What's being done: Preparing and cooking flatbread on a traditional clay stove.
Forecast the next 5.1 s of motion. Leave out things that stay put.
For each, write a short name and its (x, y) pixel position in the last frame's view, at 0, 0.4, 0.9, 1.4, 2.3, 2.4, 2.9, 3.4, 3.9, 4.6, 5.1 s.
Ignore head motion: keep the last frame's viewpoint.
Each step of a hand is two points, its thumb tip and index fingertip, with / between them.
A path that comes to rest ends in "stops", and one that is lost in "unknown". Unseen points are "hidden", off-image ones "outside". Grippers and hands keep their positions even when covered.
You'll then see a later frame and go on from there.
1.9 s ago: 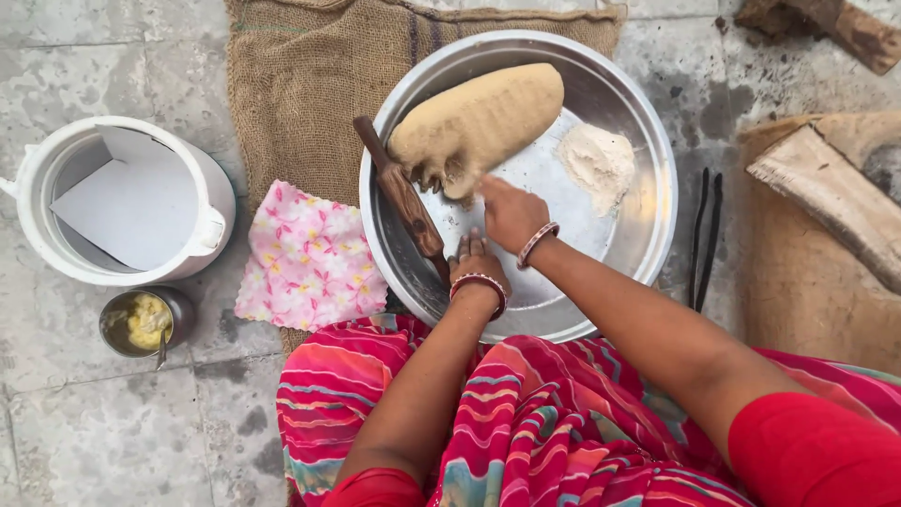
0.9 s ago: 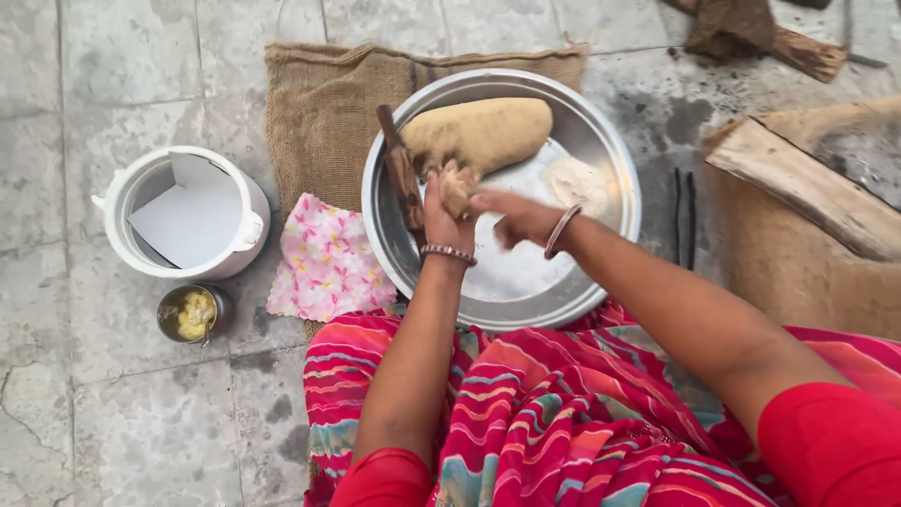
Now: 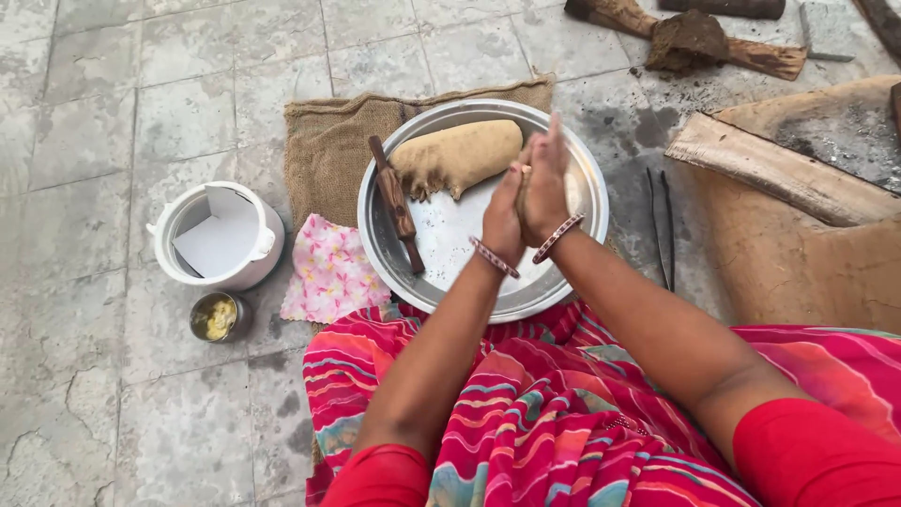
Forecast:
small dough ball: (524, 197) (528, 215) (487, 237) (470, 226) (457, 259) (456, 256) (481, 247) (507, 237) (497, 260) (533, 250) (521, 255)
left hand: (511, 169)/(534, 154) (460, 165)/(504, 158) (446, 198)/(482, 180) (433, 187)/(479, 175) (419, 216)/(430, 195) (416, 215)/(426, 191) (448, 229)/(495, 208) (427, 212)/(455, 191) (457, 218)/(489, 194) (493, 211)/(540, 188) (505, 215)/(557, 209)
right hand: (542, 144)/(550, 117) (535, 146)/(535, 142) (490, 199)/(491, 189) (470, 182)/(480, 151) (464, 229)/(463, 220) (454, 230)/(457, 228) (470, 204)/(479, 176) (515, 171)/(506, 170) (511, 214)/(503, 201) (560, 184)/(565, 151) (557, 205)/(562, 171)

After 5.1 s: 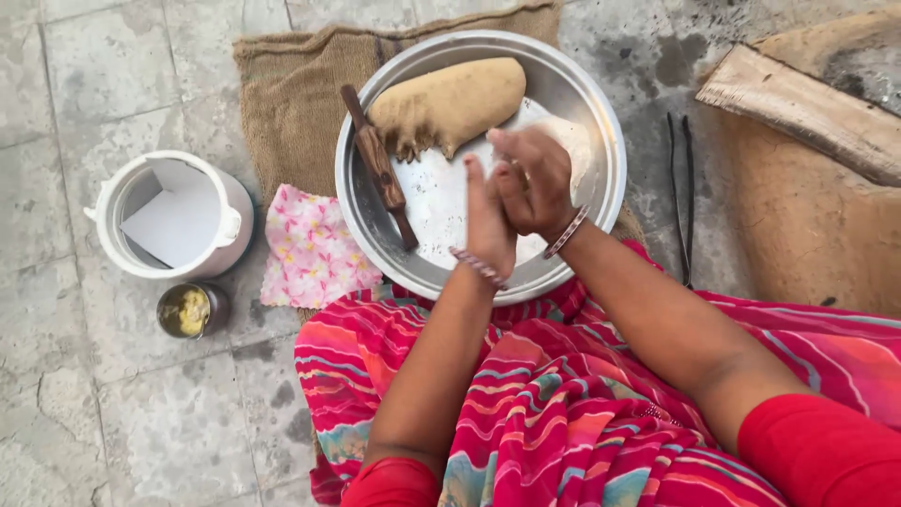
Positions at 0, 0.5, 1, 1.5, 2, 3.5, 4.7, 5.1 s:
small dough ball: (485, 204) (470, 212) (503, 175) (518, 180) (508, 179) (549, 156) (503, 149) (473, 163)
left hand: (468, 159)/(530, 148) (382, 144)/(382, 100) (452, 149)/(502, 114) (461, 116)/(473, 81) (458, 97)/(482, 41) (468, 124)/(492, 25) (390, 114)/(406, 42) (382, 150)/(412, 99)
right hand: (523, 145)/(526, 105) (499, 158)/(486, 157) (524, 108)/(533, 64) (521, 101)/(502, 89) (543, 117)/(499, 94) (659, 62)/outside (559, 127)/(566, 11) (496, 129)/(505, 56)

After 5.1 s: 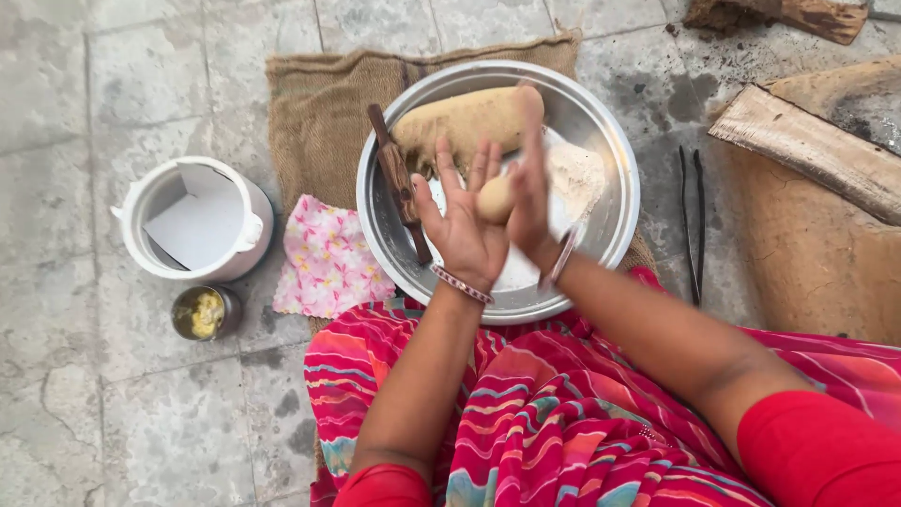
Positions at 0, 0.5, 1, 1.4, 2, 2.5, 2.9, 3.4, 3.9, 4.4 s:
small dough ball: (496, 199) (449, 230) (452, 208) (450, 212) (447, 217) (430, 225) (444, 232) (461, 240) (468, 245) (566, 207)
left hand: (408, 182)/(437, 134) (401, 197)/(435, 176) (454, 212)/(447, 188) (464, 229)/(453, 219) (426, 201)/(444, 192) (408, 192)/(443, 175) (410, 193)/(448, 173) (411, 203)/(456, 182) (441, 212)/(453, 212) (479, 199)/(473, 198)
right hand: (524, 168)/(532, 100) (454, 221)/(450, 180) (464, 212)/(462, 201) (459, 228)/(459, 220) (459, 167)/(467, 173) (413, 217)/(390, 178) (418, 222)/(401, 176) (452, 200)/(456, 160) (460, 265)/(453, 242) (564, 226)/(565, 203)

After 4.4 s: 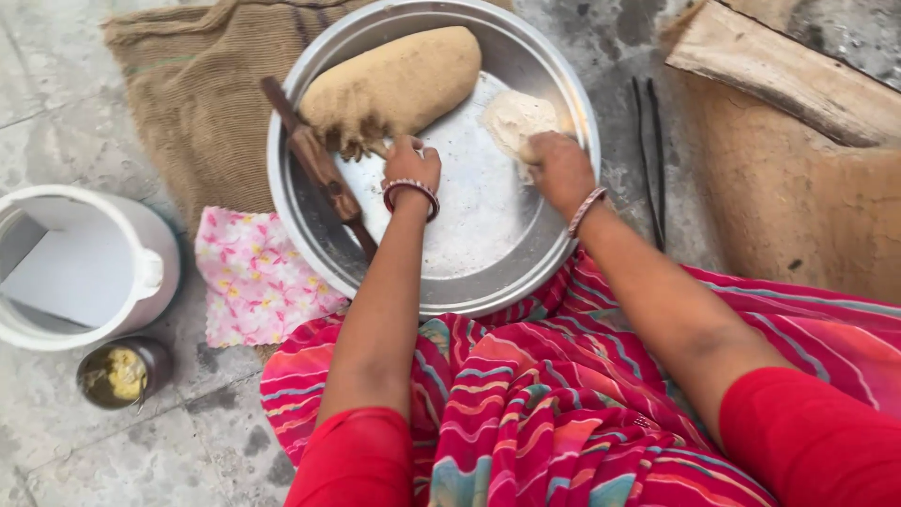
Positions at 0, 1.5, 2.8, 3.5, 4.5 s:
small dough ball: (532, 149) (506, 158) hidden (446, 184) (449, 188)
wooden rolling pin: (324, 172) (434, 195) (398, 166) (401, 177) (412, 184)
left hand: (430, 149)/(423, 147) (461, 244)/(435, 210) (434, 214)/(402, 182) (437, 222)/(408, 203) (430, 219)/(392, 203)
right hand: (532, 172)/(531, 144) (495, 196)/(504, 154) (448, 236)/(465, 184) (475, 199)/(466, 179) (469, 199)/(458, 190)

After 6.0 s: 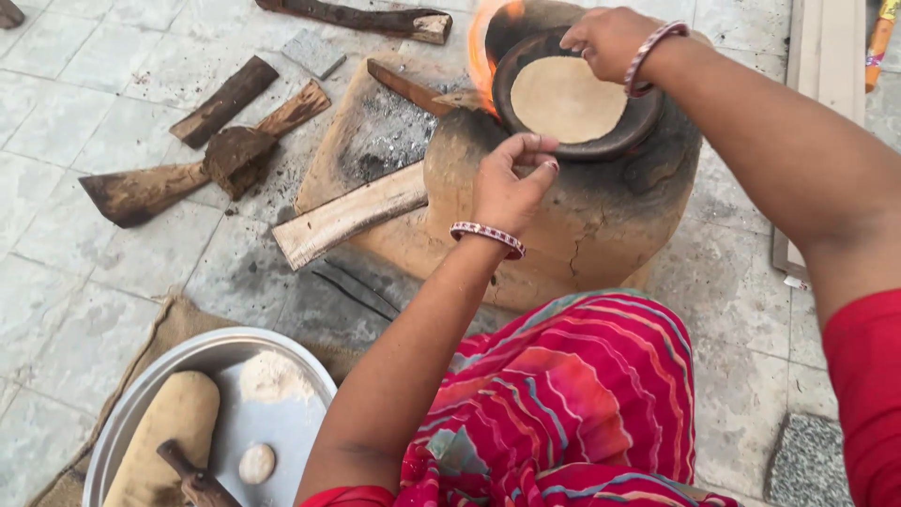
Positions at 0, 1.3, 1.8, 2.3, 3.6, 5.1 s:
wooden rolling pin: (206, 489) (206, 489) (206, 489) (206, 489) (206, 489) (231, 459)
round flatbread: (567, 99) (557, 76) (494, 115) (548, 79) (565, 91) hidden
left hand: (551, 166)/(551, 146) (525, 153)/(527, 137) (429, 121)/(480, 83) (471, 46)/(518, 33) (473, 136)/(434, 47) (302, 463)/(243, 462)
right hand: (586, 50)/(565, 41) (564, 48)/(562, 39) (540, 40)/(527, 17) (586, 54)/(579, 37) outside (306, 447)/(277, 418)

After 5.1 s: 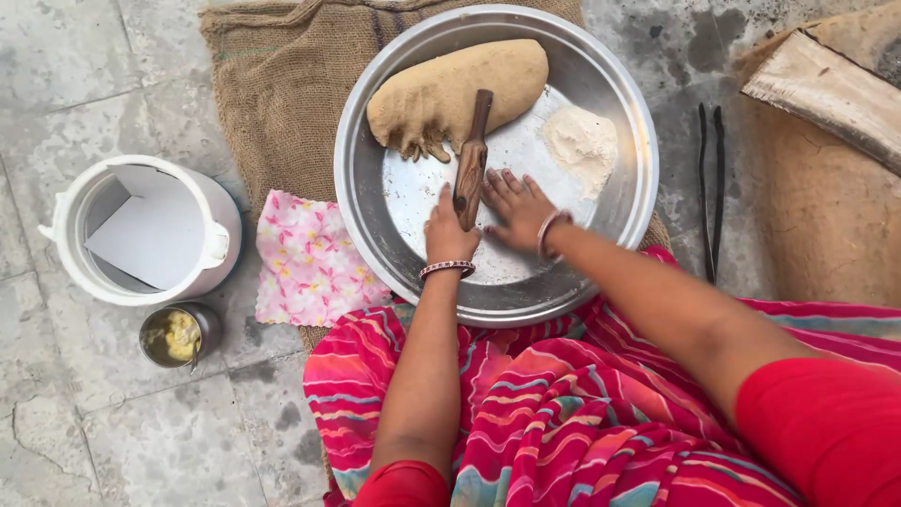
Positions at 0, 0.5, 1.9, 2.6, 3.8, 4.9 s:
small dough ball: hidden (511, 171) (496, 189) (496, 189) (556, 169) (573, 131)
wooden rolling pin: (470, 180) (458, 183) (492, 194) (491, 194) (527, 247) (520, 228)
left hand: (478, 233)/(443, 184) (455, 231)/(433, 194) (430, 216)/(427, 194) (430, 207)/(428, 183) (469, 239)/(476, 242) (463, 236)/(472, 233)
right hand: (486, 224)/(485, 180) (517, 192)/(523, 178) (565, 190)/(557, 160) (565, 191)/(559, 167) (570, 159)/(574, 148) (578, 136)/(598, 120)

